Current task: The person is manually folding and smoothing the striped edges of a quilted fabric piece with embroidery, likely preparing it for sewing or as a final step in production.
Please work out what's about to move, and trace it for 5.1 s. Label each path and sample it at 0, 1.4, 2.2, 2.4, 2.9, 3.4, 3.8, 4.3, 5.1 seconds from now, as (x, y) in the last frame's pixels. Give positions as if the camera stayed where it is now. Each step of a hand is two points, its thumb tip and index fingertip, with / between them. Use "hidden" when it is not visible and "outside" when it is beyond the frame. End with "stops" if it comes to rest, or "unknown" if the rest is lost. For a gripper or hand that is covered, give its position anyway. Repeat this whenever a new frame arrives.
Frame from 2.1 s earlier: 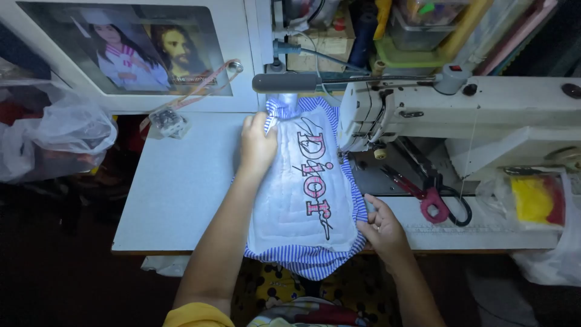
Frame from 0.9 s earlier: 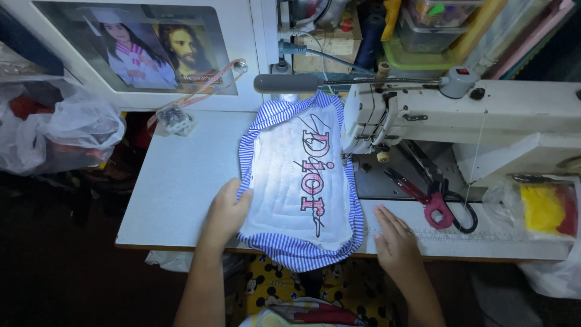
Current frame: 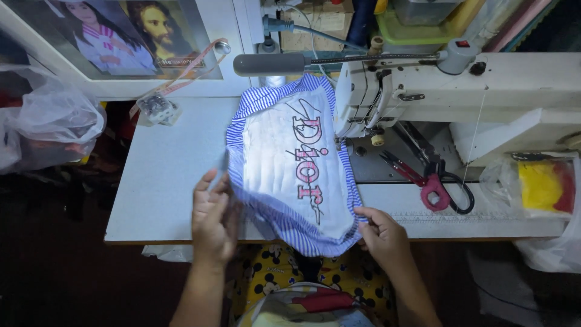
quilted Dior fabric piece with striped trim: (295, 165) (282, 164) (281, 163) (281, 164) (281, 163) (281, 165) stops
left hand: (226, 196)/(214, 172) (343, 205)/(342, 203) (334, 225)/(329, 230) (339, 228)/(335, 231) (343, 221)/(346, 194) (337, 208)/(340, 193) (344, 221)/(345, 201) (346, 227)/(346, 233) (359, 252)/(337, 229)
right hand: (362, 226)/(354, 212) (354, 209)/(359, 183) (352, 206)/(355, 177) (351, 207)/(355, 178) (356, 208)/(353, 194) (348, 212)/(350, 193) (353, 217)/(347, 204) (367, 198)/(351, 187) (362, 216)/(357, 217)

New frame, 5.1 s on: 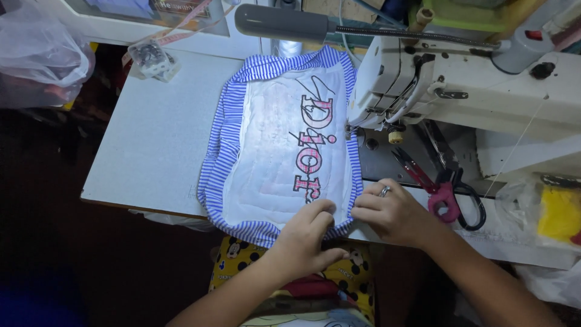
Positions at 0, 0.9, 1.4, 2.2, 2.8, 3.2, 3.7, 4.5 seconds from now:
left hand: (349, 255)/(330, 226) (323, 216)/(329, 218) (336, 225)/(330, 230) (335, 236)/(332, 236) (343, 244)/(327, 234) (332, 229)/(333, 238) (331, 231)/(326, 243) (340, 237)/(325, 243)
right hand: (359, 214)/(353, 215) (346, 223)/(343, 221) (343, 220)/(346, 221) (352, 205)/(352, 207) (352, 196)/(350, 201) (350, 204)/(350, 204) (335, 193)/(327, 181) outside

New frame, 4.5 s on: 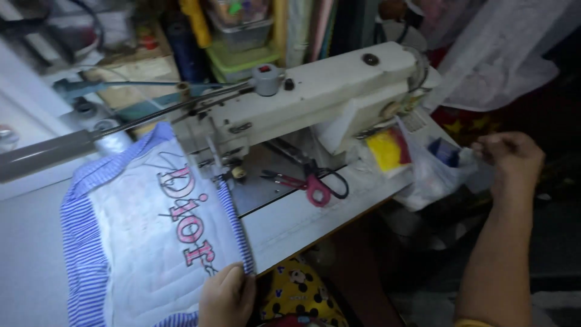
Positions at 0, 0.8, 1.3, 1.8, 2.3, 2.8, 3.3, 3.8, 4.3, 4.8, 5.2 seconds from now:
quilted Dior fabric piece with striped trim: (156, 232) (160, 238) (156, 239) (154, 241) (155, 243) (152, 243) (159, 240) (165, 236) (161, 233) stops
left hand: (252, 274)/(242, 288) (251, 276)/(239, 294) (240, 279)/(231, 288) (243, 280)/(243, 281) (242, 284)/(246, 280) (242, 273)/(243, 289) (241, 278)/(241, 281) (240, 244)/(233, 213) (226, 242)/(221, 212) (232, 235)/(230, 205) (232, 238)/(225, 207)
right hand: (487, 136)/(490, 138) (423, 154)/(421, 138) (249, 232)/(240, 218) (239, 233)/(228, 216) (225, 205)/(220, 200) (229, 204)/(226, 204) (262, 259)/(248, 241) (272, 262)/(255, 257) (267, 265)/(250, 260) (262, 272)/(252, 267) (267, 272)/(257, 271)

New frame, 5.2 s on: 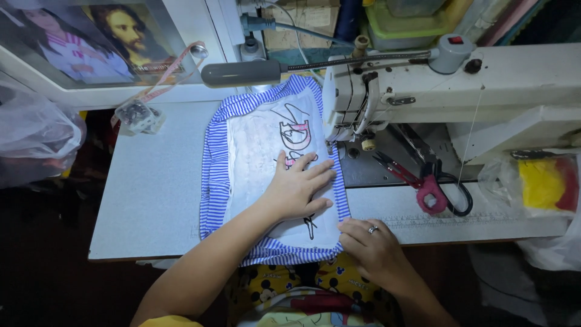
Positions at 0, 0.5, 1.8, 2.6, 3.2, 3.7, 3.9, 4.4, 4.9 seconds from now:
quilted Dior fabric piece with striped trim: (272, 173) (273, 170) (274, 168) (274, 158) (271, 155) (270, 152) (272, 147) (268, 141) (267, 139)
left hand: (331, 203)/(333, 172) (326, 185)/(321, 136) (331, 171)/(331, 125) (317, 147)/(323, 125) (330, 181)/(323, 144) (327, 171)/(321, 137) (327, 165)/(323, 135) (320, 147)/(319, 122) (321, 135)/(316, 129)
right hand: (351, 248)/(343, 243) (349, 247)/(346, 244) (345, 246)/(341, 241) (343, 212)/(339, 216) (343, 209)/(338, 211) (343, 201)/(341, 207) (344, 196)/(338, 198) (342, 179)/(335, 182) (344, 169)/(334, 165)

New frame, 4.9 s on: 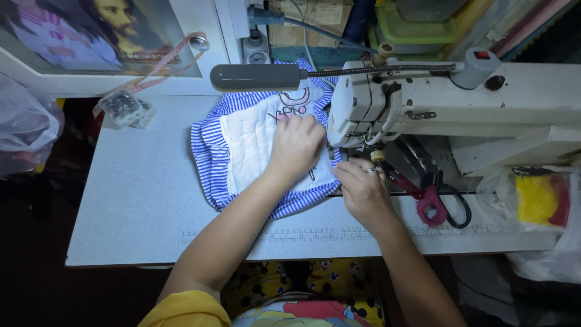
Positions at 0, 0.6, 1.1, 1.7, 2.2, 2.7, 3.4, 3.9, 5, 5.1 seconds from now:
quilted Dior fabric piece with striped trim: (266, 144) (263, 144) (264, 141) (264, 138) (266, 145) (283, 155) (270, 164) (259, 170) (267, 198) (266, 198)
white thread spool: hidden hidden hidden hidden hidden (246, 97) (203, 119) (162, 119) (286, 55) (284, 55)
left hand: (322, 142)/(318, 135) (323, 169)/(323, 167) (323, 182)/(324, 166) (322, 173)/(322, 159) (294, 126)/(288, 124) (295, 183)/(292, 181) (214, 133)/(194, 108) (151, 133)/(141, 113) (284, 68)/(296, 48) (279, 72)/(289, 54)
right hand: (345, 179)/(335, 174) (343, 182)/(333, 174) (344, 183)/(335, 174) (342, 180)/(333, 166) (342, 180)/(334, 167) (340, 179)/(336, 167) (341, 182)/(337, 167) (234, 184)/(236, 146) (264, 208)/(275, 207) (261, 207)/(272, 207)

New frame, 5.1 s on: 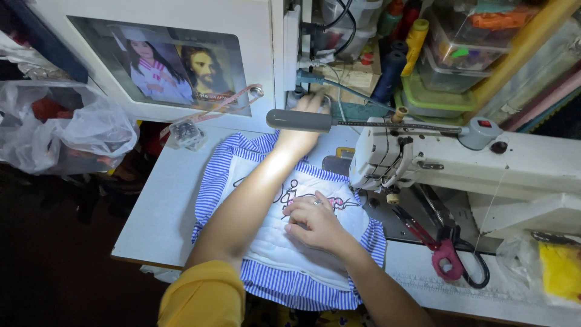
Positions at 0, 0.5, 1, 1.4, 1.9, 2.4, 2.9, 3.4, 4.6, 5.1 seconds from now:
quilted Dior fabric piece with striped trim: (290, 221) (285, 209) (281, 202) (278, 204) (270, 199) (270, 198) (269, 197) (271, 178) (284, 170) (301, 163)
left hand: (317, 117)/(327, 105) (290, 224)/(288, 192) (279, 200)/(286, 178) (347, 225)/(352, 204) (339, 223)/(351, 208) (344, 222)/(359, 206) (340, 229)/(359, 216) (339, 202)/(342, 195) (347, 199)/(352, 177) (352, 201)/(359, 181)
right hand: (285, 228)/(294, 230) (377, 222)/(379, 214) (362, 228)/(369, 222) (372, 229)/(373, 231) (361, 213)/(364, 201) (368, 211)/(367, 201) (372, 211)/(361, 202) (367, 216)/(355, 207) (364, 220)/(353, 211) (360, 221)/(351, 212)

